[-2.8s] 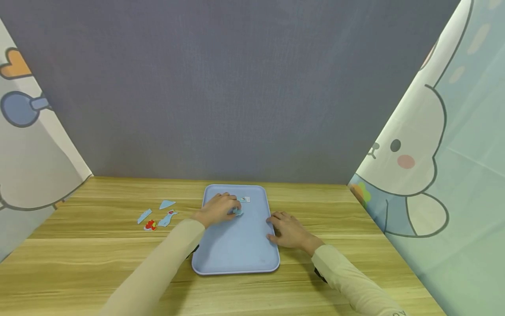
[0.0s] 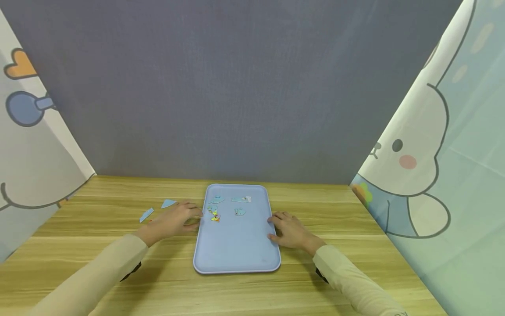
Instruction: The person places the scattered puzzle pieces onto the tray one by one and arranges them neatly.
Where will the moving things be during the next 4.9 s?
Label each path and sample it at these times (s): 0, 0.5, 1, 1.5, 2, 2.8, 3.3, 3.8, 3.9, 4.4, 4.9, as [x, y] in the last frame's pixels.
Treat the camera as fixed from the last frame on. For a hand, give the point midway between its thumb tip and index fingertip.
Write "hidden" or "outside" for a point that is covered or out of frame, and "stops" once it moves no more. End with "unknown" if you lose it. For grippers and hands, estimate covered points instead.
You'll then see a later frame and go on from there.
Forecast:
blue bottle-shaped puzzle piece with red spot: [168, 219] [168, 219] [168, 219] [168, 219] [169, 217] [169, 218] [167, 218] [168, 218] [170, 219] [179, 222] [192, 227]
left hand: [195, 226] [174, 227] [166, 225] [166, 222] [166, 221] [165, 223] [164, 224] [165, 224] [167, 226] [177, 228] [191, 233]

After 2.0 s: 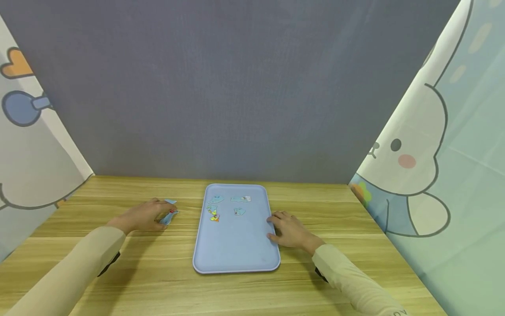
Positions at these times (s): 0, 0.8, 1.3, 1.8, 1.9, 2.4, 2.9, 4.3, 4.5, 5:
blue bottle-shaped puzzle piece with red spot: [168, 218] [168, 218] [166, 219] [167, 218] [169, 219] [178, 223] [192, 227] [209, 233] stops
left hand: [165, 222] [164, 223] [163, 224] [164, 225] [166, 227] [176, 228] [190, 233] [208, 241] stops

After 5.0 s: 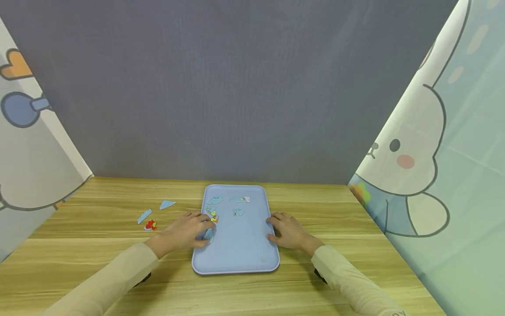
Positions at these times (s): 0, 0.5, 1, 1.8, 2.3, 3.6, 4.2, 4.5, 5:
left hand: [208, 241] [208, 240] [199, 234] [169, 235] [149, 233] stops

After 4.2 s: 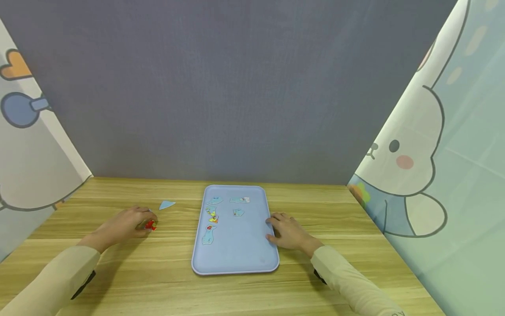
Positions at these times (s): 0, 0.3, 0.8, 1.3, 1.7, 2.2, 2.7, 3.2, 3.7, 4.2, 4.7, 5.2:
red and yellow puzzle piece: [150, 226] [151, 225] [152, 224] [156, 223] [169, 223] [188, 225] [205, 226] [220, 228] [231, 228] [237, 226] stops
left hand: [146, 231] [147, 231] [148, 231] [151, 229] [166, 228] [186, 230] [204, 231] [219, 235] [230, 234] [237, 233] [240, 233] [241, 235]

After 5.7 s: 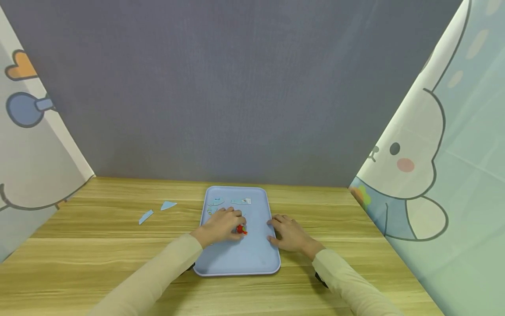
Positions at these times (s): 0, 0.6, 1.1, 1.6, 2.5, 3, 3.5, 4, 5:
left hand: [242, 236] [227, 230] [207, 222] [188, 214] [166, 207] [164, 208] stops

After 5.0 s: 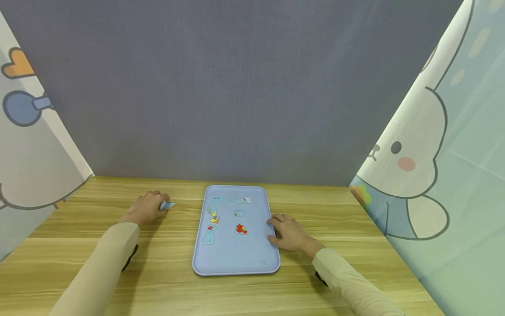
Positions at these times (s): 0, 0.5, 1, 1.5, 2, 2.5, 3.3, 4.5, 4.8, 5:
light blue triangular puzzle piece: [166, 205] [170, 205] [175, 209] [184, 216] [189, 222] [199, 232] [209, 249] [211, 255] stops
left hand: [161, 209] [164, 209] [171, 214] [178, 221] [185, 227] [194, 237] [204, 255] [207, 263] [205, 259] [201, 252]

